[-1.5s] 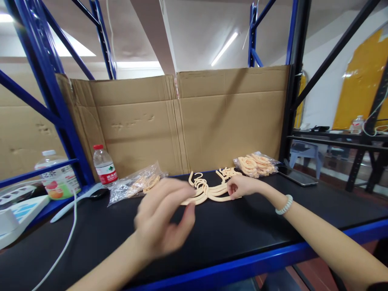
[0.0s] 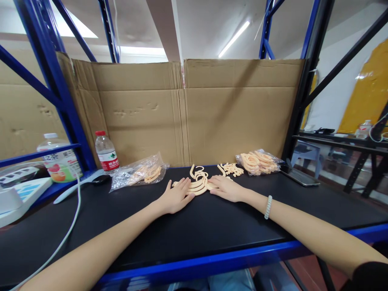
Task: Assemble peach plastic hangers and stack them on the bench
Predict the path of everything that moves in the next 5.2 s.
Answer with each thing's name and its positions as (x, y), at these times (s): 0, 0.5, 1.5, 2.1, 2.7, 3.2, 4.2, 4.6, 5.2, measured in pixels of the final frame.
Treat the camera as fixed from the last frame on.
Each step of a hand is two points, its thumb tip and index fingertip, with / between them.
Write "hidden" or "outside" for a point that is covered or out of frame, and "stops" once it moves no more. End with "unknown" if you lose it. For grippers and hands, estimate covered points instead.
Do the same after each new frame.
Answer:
peach plastic hanger (built up from one arm piece): (192, 171) (192, 171) (192, 171) (192, 171) (192, 171) (192, 171) (184, 171) (185, 180) (184, 182)
peach hanger hook: (199, 167) (199, 167) (199, 167) (199, 167) (199, 167) (199, 168) (208, 167) (208, 170) (213, 173)
left hand: (194, 194)/(193, 182) (199, 213)/(212, 203) (205, 216)/(213, 208) (205, 215)/(215, 205) (194, 186)/(202, 179) (192, 169)/(189, 167) (189, 172)/(188, 170) (193, 177)/(189, 178) (200, 192)/(189, 180)
right hand: (210, 192)/(206, 183) (201, 207)/(199, 206) (210, 211)/(209, 214) (210, 211)/(204, 214) (212, 176)/(205, 177) (204, 169)/(200, 171) (213, 160)/(212, 164) (209, 179)/(212, 170) (208, 190)/(207, 182)

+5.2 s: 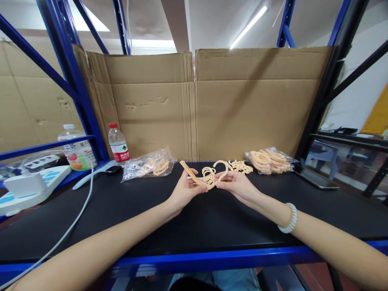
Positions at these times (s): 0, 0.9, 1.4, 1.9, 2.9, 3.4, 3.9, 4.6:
peach plastic hanger (built up from one arm piece): (193, 176) (191, 184) (192, 186) (196, 181) (194, 178) (189, 178) stops
peach hanger hook: (223, 168) (224, 169) (220, 170) (220, 170) (216, 173) (201, 170) stops
peach curved hanger arm: (230, 166) (230, 166) (230, 166) (230, 166) (230, 166) (230, 167) (232, 163) (233, 157)
left hand: (209, 187)/(197, 174) (209, 187)/(206, 184) (209, 188)/(207, 186) (212, 189)/(208, 185) (213, 191)/(207, 186) (211, 187)/(208, 184) (211, 187)/(207, 185) (210, 185)/(205, 182)
right hand: (217, 186)/(216, 178) (214, 187)/(215, 184) (214, 185)/(215, 186) (215, 186)/(216, 185) (210, 190)/(210, 187) (230, 165)/(225, 165) (232, 169)/(229, 171) (234, 158)/(231, 157)

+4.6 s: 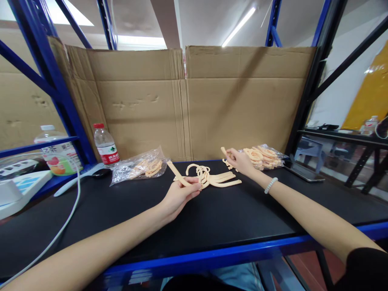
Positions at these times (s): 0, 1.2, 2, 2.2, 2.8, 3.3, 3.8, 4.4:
peach plastic hanger (built up from one arm piece): (182, 179) (181, 179) (185, 183) (185, 183) (185, 182) (188, 184) (193, 187) (208, 190)
peach hanger hook: (193, 168) (189, 172) hidden hidden hidden hidden (191, 172) (202, 171)
peach curved hanger arm: (226, 155) (219, 159) (214, 168) (212, 168) (211, 167) (211, 171) (209, 168) (223, 188)
left hand: (204, 184)/(199, 182) (202, 186)/(199, 183) (203, 190)/(202, 187) (203, 191)/(201, 188) (203, 191)/(201, 188) (204, 192)/(201, 189) (206, 188)/(199, 185) (185, 186)/(184, 184)
right hand: (227, 156)/(225, 156) (210, 177)/(210, 173) (209, 184)/(204, 175) (207, 184)/(204, 176) (208, 183)/(203, 174) (207, 185)/(204, 182) (204, 187)/(206, 184) (231, 186)/(233, 181)

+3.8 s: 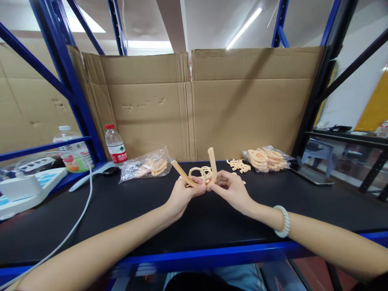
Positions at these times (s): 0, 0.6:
peach plastic hanger (built up from one arm piece): (198, 185) (212, 190)
peach hanger hook: (196, 171) (206, 171)
peach curved hanger arm: (213, 167) (227, 188)
left hand: (209, 187)/(203, 184) (189, 185)/(189, 182)
right hand: (208, 186)/(210, 183) (234, 186)/(237, 181)

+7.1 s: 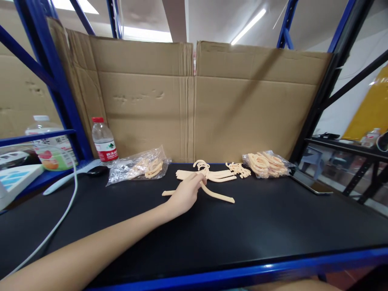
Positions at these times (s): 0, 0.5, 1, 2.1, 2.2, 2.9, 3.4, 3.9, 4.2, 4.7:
peach plastic hanger (built up from one arm piece): (201, 188) (200, 190) (196, 190) (193, 186) (193, 186) (193, 186) (194, 187) (193, 184) (188, 178) (201, 196)
peach hanger hook: (199, 164) (198, 166) (195, 168) (190, 164) (190, 164) (188, 165) (192, 168) (187, 164) (180, 159) (205, 184)
peach curved hanger arm: (219, 196) (218, 197) (214, 198) (212, 192) (212, 192) (210, 190) (210, 190) (209, 186) (211, 175) (220, 202)
peach hanger piece with small hooked end: hidden (231, 167) (232, 165) (226, 166) (229, 170) (232, 186) (232, 186) (237, 181) (242, 173) (253, 203)
left hand: (198, 182)/(206, 184) (201, 188)/(204, 189) (197, 190)/(200, 193) (195, 187)/(196, 187) (195, 187)/(196, 187) (193, 186)/(195, 187) (196, 186)/(198, 190) (193, 185)/(196, 185) (188, 179)/(188, 178) (198, 197)/(202, 187)

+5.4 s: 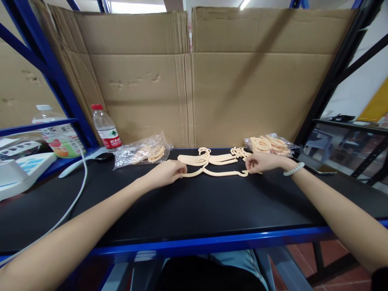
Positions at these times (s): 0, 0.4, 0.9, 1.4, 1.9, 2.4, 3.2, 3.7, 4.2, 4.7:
peach plastic hanger: (207, 158) (207, 158) (207, 158) (207, 158) (207, 158) (205, 156) (206, 150) (206, 137) (189, 155) (191, 159)
left hand: (183, 175)/(184, 177) (181, 172)/(182, 174) (190, 173)/(192, 165) (195, 176)/(196, 164) (179, 163)/(183, 159) (179, 162)/(183, 160) (179, 155)/(179, 156) (185, 152)/(184, 149) (195, 162)/(195, 161) (198, 165)/(199, 163)
right hand: (251, 173)/(250, 172) (250, 171)/(249, 171) (240, 161)/(235, 162) (217, 174)/(214, 159) (235, 154)/(231, 152) (232, 159)/(227, 159) (230, 151)/(228, 152) (228, 153)/(228, 152) (218, 170)/(216, 169) (240, 148)/(239, 151)

